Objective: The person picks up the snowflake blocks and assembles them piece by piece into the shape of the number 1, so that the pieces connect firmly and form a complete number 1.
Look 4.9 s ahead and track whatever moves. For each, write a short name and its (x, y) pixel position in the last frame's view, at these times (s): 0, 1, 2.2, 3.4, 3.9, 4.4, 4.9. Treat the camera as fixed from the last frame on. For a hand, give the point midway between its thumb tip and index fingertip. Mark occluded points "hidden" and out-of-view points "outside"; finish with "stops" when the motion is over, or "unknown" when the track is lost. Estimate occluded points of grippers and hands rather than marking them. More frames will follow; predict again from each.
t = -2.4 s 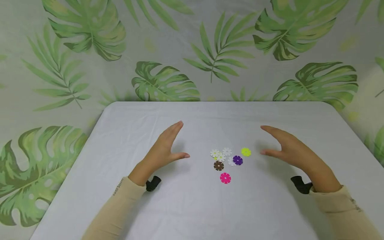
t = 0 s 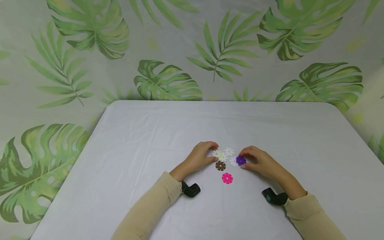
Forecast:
white snowflake block: (217, 153) (218, 138) (215, 135) (211, 137) (208, 135) stops
purple snowflake block: (241, 160) (240, 135) (225, 132) (221, 135) (217, 132) stops
left hand: (220, 151) (222, 139) (220, 136) (224, 136) (221, 133) (218, 132) (218, 132)
right hand: (242, 161) (242, 133) (229, 134) (227, 133) (234, 130) (241, 144) (236, 157)

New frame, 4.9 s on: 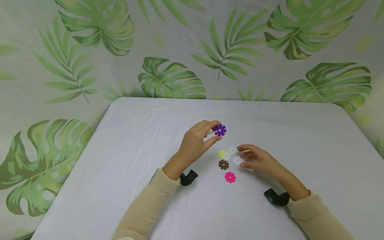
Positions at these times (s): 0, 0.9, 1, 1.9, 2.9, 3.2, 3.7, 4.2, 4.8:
white snowflake block: (211, 132) (211, 133) (211, 133) (211, 134) (214, 133) (214, 134) (214, 134) (210, 140) (209, 140)
purple snowflake block: (220, 130) (220, 131) (220, 131) (220, 131) (221, 133) (220, 134) (221, 134) (217, 137) (214, 136)
white snowflake block: (238, 160) (238, 161) (238, 162) (242, 133) (231, 130) (229, 131) (232, 132) (227, 135) (224, 135)
right hand: (240, 156) (239, 161) (239, 160) (243, 134) (234, 131) (232, 133) (236, 131) (232, 134) (232, 132)

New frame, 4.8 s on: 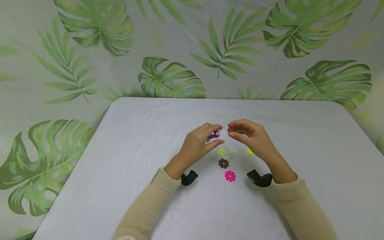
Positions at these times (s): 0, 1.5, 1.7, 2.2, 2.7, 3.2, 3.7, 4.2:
pink snowflake block: (230, 176) (231, 175) (230, 173) (234, 147) (233, 134) (230, 133) (229, 134) (227, 137)
right hand: (231, 131) (232, 175) (232, 171) (238, 147) (237, 135) (234, 136) (233, 136) (231, 137)

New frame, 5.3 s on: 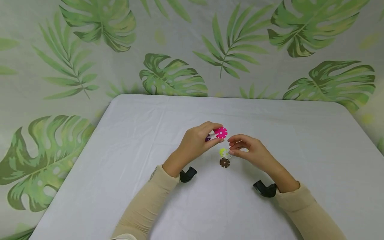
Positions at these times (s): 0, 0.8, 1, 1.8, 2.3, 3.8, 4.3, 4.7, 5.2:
brown snowflake block: (224, 162) (225, 162) (228, 162) (241, 138) (235, 128) (230, 132) (228, 135) (227, 136) (225, 133)
right hand: (231, 147) (226, 163) (229, 162) (240, 139) (239, 130) (235, 134) (233, 133) (232, 133) (241, 128)

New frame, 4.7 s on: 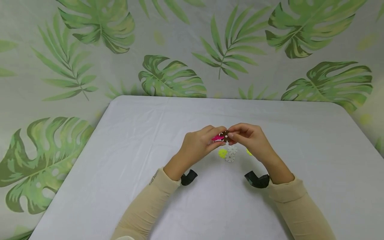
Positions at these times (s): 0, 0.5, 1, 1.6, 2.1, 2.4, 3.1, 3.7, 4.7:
neon yellow snowflake block: (249, 153) (249, 153) (249, 153) (251, 151) (250, 142) (249, 130) (234, 132) (230, 133) (228, 132)
right hand: (231, 134) (240, 128) (250, 138) (252, 149) (250, 140) (251, 128) (237, 133) stops

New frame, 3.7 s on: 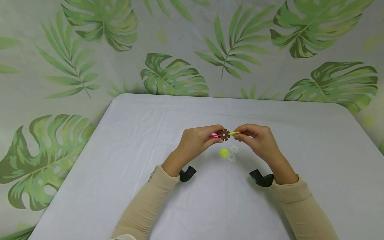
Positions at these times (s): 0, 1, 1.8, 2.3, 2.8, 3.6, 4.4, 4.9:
brown snowflake block: (224, 135) (224, 134) (220, 136) (219, 138) stops
neon yellow snowflake block: (234, 133) (232, 132) (229, 135) (227, 136) stops
white snowflake block: (232, 157) (232, 157) (232, 157) (232, 157) (232, 157) (233, 157) (240, 133) (235, 133)
right hand: (236, 135) (238, 134) (235, 136) (233, 136) (238, 135) (234, 157) (242, 133) (237, 135)

